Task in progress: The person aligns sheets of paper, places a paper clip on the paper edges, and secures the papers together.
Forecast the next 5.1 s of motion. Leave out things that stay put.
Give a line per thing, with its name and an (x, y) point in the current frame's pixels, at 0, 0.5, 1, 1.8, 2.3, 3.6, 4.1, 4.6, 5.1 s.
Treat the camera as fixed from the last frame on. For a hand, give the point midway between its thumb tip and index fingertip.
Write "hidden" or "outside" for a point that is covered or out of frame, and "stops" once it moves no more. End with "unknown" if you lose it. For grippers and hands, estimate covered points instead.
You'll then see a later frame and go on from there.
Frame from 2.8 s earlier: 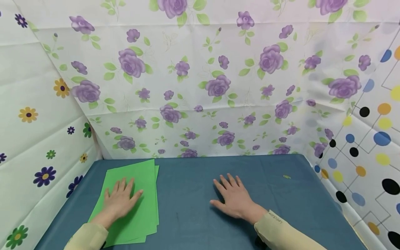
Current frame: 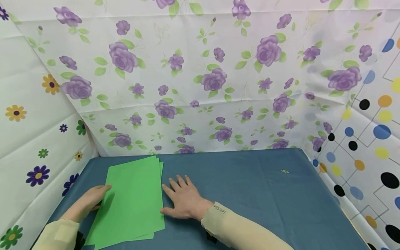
stack of green paper sheets: (131, 199) (143, 200) (160, 198) (185, 197) (203, 197) (209, 197) stops
left hand: (110, 183) (119, 181) (137, 180) (161, 177) (179, 176) (173, 187) (174, 189) stops

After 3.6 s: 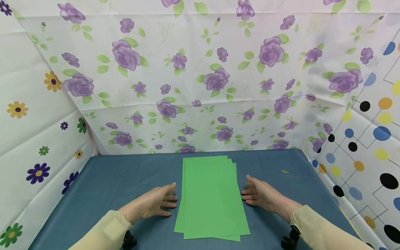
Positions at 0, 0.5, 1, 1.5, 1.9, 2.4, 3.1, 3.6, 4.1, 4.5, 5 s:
stack of green paper sheets: (211, 197) (209, 197) (210, 196) (209, 196) (211, 194) (212, 192) (211, 192) (211, 193) (210, 185) (210, 178) (208, 169)
left hand: (174, 186) (175, 189) (176, 190) (176, 190) (177, 190) (179, 192) (187, 185) (188, 186) (186, 181) (185, 174) (183, 168)
right hand: (242, 179) (241, 184) (239, 186) (235, 189) (230, 191) (231, 193) (229, 194) (230, 184) (230, 175) (230, 170) (230, 163)

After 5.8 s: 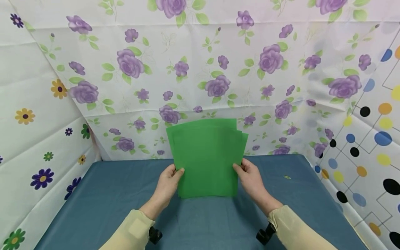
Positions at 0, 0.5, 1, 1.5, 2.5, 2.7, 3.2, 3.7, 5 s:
left hand: (182, 166) (182, 165) (182, 166) (183, 167) (184, 169) (184, 167) (183, 155) (182, 148) (184, 153)
right hand: (230, 160) (229, 159) (229, 160) (229, 162) (228, 164) (229, 161) (230, 151) (230, 144) (229, 129)

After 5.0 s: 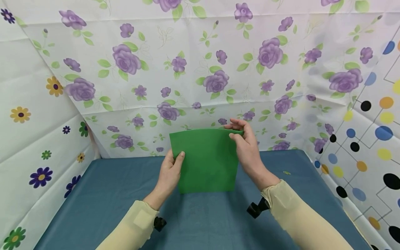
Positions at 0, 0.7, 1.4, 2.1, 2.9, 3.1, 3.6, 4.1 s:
stack of green paper sheets: (207, 162) (205, 162) (206, 161) (206, 162) (206, 161) (206, 161) (207, 162) (208, 171)
left hand: (183, 150) (183, 151) (182, 151) (183, 151) (183, 156) (184, 159) (186, 160) (187, 165)
right hand: (228, 126) (212, 133) (175, 140) (226, 129) (227, 155) (225, 157) (225, 159) (228, 163)

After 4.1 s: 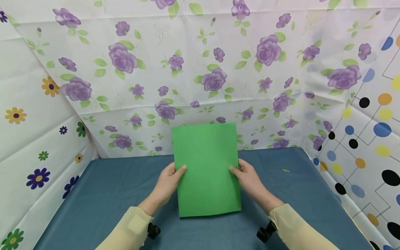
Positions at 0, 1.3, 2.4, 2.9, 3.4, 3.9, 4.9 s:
stack of green paper sheets: (207, 170) (209, 186) stops
left hand: (186, 164) (187, 177) stops
right hand: (227, 162) (225, 171) (225, 170) (225, 171) (225, 171) (225, 171) (244, 168)

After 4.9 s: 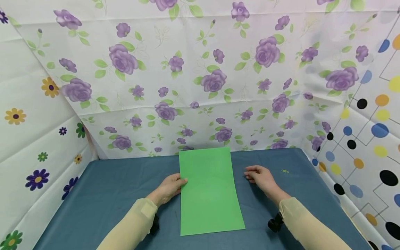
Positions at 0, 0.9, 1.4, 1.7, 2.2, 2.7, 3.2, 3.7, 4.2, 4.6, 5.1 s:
small yellow paper clip: (285, 171) (285, 171) (285, 171) (284, 170) (275, 170) (264, 171) (253, 172) stops
right hand: (243, 168) (275, 174) (277, 174) (276, 174) (270, 174) (260, 175) (252, 175) (252, 171) stops

